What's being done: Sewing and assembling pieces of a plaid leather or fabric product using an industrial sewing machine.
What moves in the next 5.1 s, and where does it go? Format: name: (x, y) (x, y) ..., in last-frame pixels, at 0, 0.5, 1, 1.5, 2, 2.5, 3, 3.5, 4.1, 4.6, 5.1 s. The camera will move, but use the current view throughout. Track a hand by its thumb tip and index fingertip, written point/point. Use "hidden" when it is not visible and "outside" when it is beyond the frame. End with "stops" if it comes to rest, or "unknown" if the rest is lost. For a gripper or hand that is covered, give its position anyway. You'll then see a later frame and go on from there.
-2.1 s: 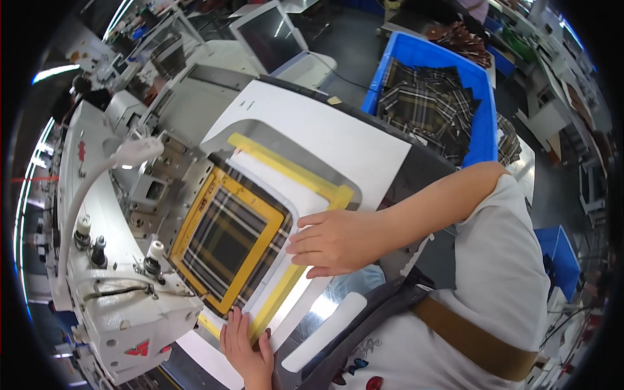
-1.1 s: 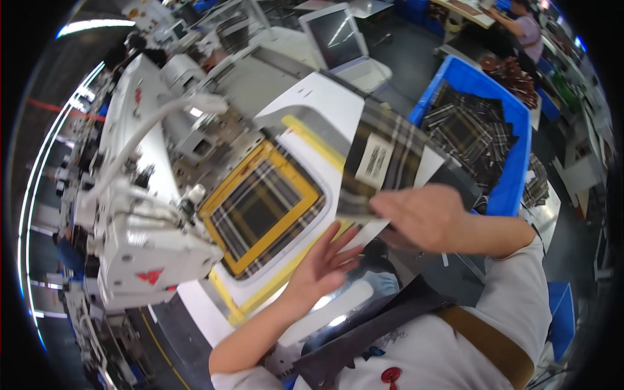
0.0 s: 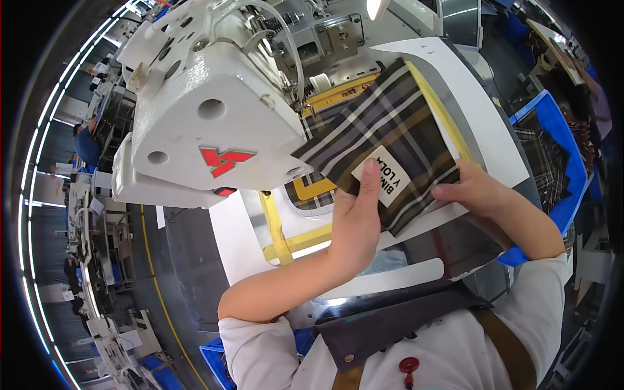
plaid pocket piece with white label: (382, 148) (354, 146) (346, 144) (352, 132) (361, 125) (362, 127) (362, 120) (362, 123) (351, 159) (349, 169) (359, 163)
rounded plaid fabric panel: (317, 127) (317, 127) (317, 127) (317, 127) (366, 135) (366, 136) (367, 129) (366, 132) (358, 166) (354, 177) (363, 171)
left hand: (370, 164)/(384, 157) (257, 199)/(262, 195) (293, 150)/(291, 131) (295, 163)/(294, 146) (288, 158)/(291, 142) (288, 158)/(290, 137) (276, 134)/(286, 120) (286, 140)/(291, 122) (275, 173)/(278, 159) (276, 173)/(268, 162) (333, 202)/(335, 169)
right hand: (433, 174)/(421, 168) (386, 114)/(386, 108) (353, 115)/(347, 99) (338, 202)/(322, 186) (338, 198)/(324, 184) (339, 196)/(324, 183) (338, 186)/(327, 175) (340, 190)/(329, 178) (323, 176)/(310, 153) (336, 182)/(319, 158) (404, 153)/(395, 126)

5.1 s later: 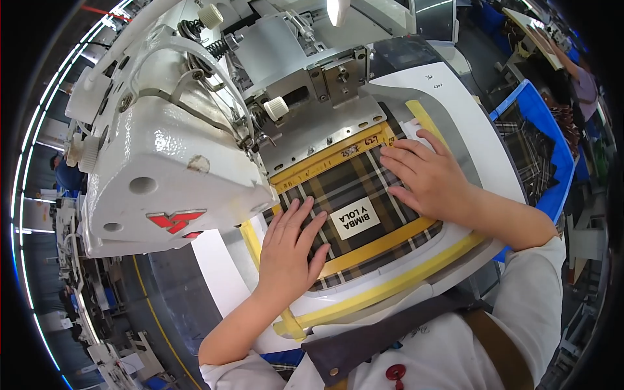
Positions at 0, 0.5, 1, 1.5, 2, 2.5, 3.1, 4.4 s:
plaid pocket piece with white label: (349, 205) (347, 211) (349, 209) (347, 209) (352, 204) (353, 207) (349, 202) (336, 194)
rounded plaid fabric panel: (353, 211) (352, 216) (353, 216) (349, 215) (353, 209) (355, 211) (349, 208) (339, 201)
left hand: (323, 246)/(324, 214) (326, 250)/(326, 221) (320, 248)/(321, 221) (340, 237)/(332, 206) (375, 225)/(367, 188) (387, 220)/(376, 181) (386, 239)/(394, 216) (376, 219)/(371, 191)
right hand: (396, 189)/(387, 162) (401, 191)/(391, 165) (396, 193)/(388, 168) (391, 198)/(385, 169) (394, 200)/(382, 172) (399, 202)/(384, 176) (425, 229)/(412, 223) (401, 196)/(391, 185)

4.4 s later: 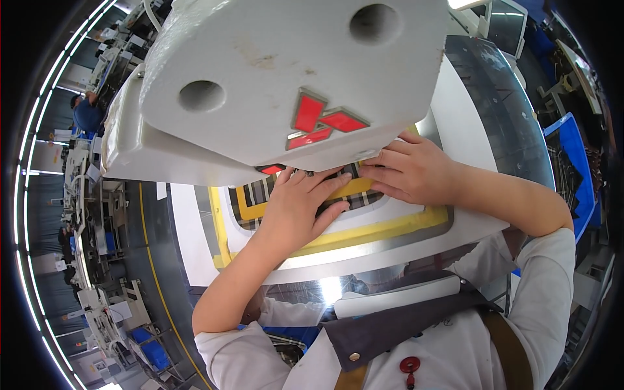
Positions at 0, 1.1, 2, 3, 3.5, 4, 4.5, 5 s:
plaid pocket piece with white label: (302, 174) (288, 171) (319, 133) (140, 358) hidden hidden hidden hidden
rounded plaid fabric panel: (304, 180) (291, 182) (320, 141) (139, 360) hidden hidden hidden hidden
thin white backing sheet: hidden hidden hidden (320, 295) (317, 301) (328, 263) (305, 209) (328, 174)
left hand: (344, 206)/(344, 177) (375, 306)/(394, 284) (314, 308)/(332, 288) (164, 361)/(153, 351) (271, 300)/(256, 248) (331, 248)/(334, 242) (282, 192)/(277, 184) (305, 226)/(298, 195)
right hand: (376, 189)/(366, 175) (369, 172)/(370, 165) (404, 164)/(405, 159) (369, 282)/(365, 276) (371, 267)/(366, 264) (349, 243)/(349, 224) (334, 202)/(349, 190) (318, 162)/(333, 154)

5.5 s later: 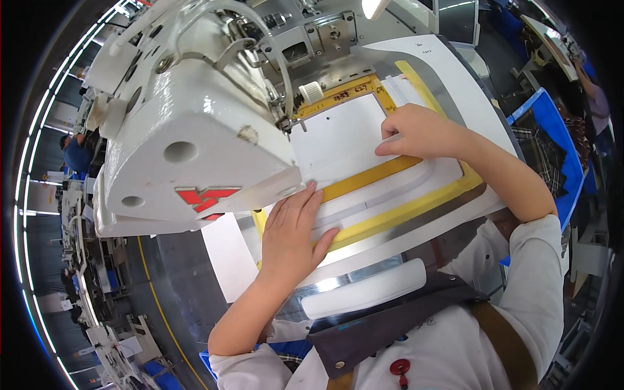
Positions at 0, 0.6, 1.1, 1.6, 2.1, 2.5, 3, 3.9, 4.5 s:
thin white backing sheet: (343, 156) (350, 147) (346, 142) (353, 150) stops
rounded plaid fabric panel: hidden hidden hidden hidden hidden (210, 338) (248, 286) (280, 248) (352, 183)
left hand: (332, 231)/(320, 192) (331, 235)/(331, 207) (289, 287)/(281, 268) (243, 299)/(237, 298) (242, 304)/(242, 299) (196, 348)/(197, 339) (245, 253)/(239, 241) (252, 176)/(240, 154) (260, 162)/(256, 150)
right hand: (379, 154)/(394, 149) (402, 135)/(409, 123) (346, 204)/(326, 182) (420, 284)/(394, 282) (419, 278)/(397, 276) (413, 287)/(388, 288) (389, 300)/(369, 294) (340, 227)/(315, 218) (441, 159)/(431, 155)

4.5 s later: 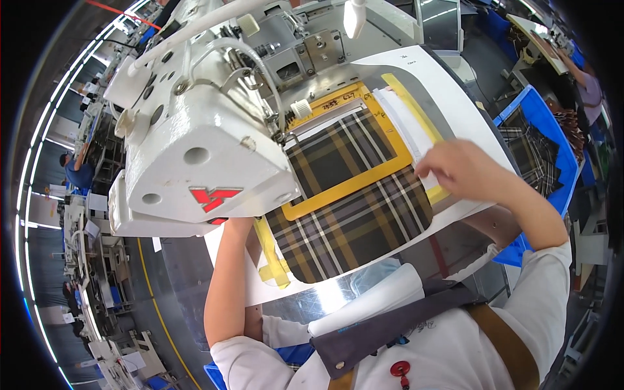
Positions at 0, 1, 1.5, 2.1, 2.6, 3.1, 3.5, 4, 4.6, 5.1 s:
rounded plaid fabric panel: (346, 195) (341, 159) stops
plaid pocket piece with white label: hidden hidden hidden hidden (540, 157) (516, 158) (508, 157) (385, 204) (394, 210) (352, 143)
left hand: (260, 179)/(255, 167) (290, 258)/(285, 238) (322, 263)/(315, 233) (316, 265)/(312, 238) (371, 304)/(392, 281) (360, 298)/(366, 271) (430, 248)/(428, 203) (335, 212)/(338, 201) (367, 202)/(378, 204) (240, 222)/(247, 217)
right hand: (429, 166)/(420, 164) (422, 201)/(417, 185) (412, 217)/(403, 192) (409, 219)/(406, 194) (419, 194)/(416, 177) (528, 154)/(531, 155) (474, 201)/(473, 188) (419, 182)/(412, 165) (437, 186)/(433, 176) (385, 110)/(388, 116)

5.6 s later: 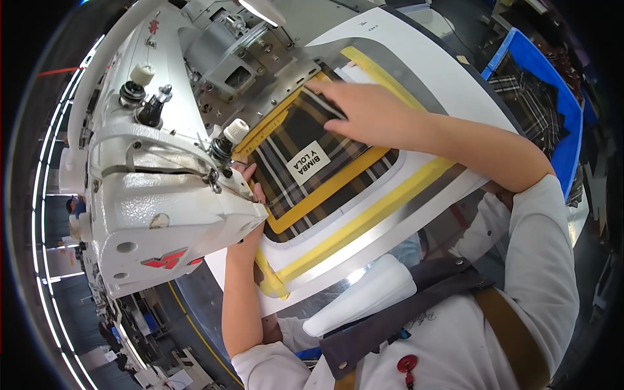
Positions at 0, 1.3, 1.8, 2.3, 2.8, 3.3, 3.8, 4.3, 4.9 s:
rounded plaid fabric panel: (317, 164) (327, 145) (322, 132) (323, 144) (338, 178) (351, 205) (352, 203) (353, 203) (345, 208)
plaid pocket piece with white label: (307, 156) (310, 143) (304, 135) (304, 145) (322, 180) (335, 205) (342, 201) (342, 201) (335, 206)
left hand: (257, 184)/(253, 166) (258, 189)/(256, 172) (254, 166)/(252, 149) (256, 170)/(253, 152) (266, 203)/(267, 188) (274, 212)/(265, 203) (327, 249)/(317, 222) unknown
right hand: (327, 125)/(320, 105) (319, 219)/(297, 208) (312, 207)/(297, 195) (316, 210)/(299, 203) (309, 199)/(289, 180) (326, 224)/(302, 207) (392, 176)/(375, 147) (393, 173)/(379, 146) (387, 180)/(372, 153)

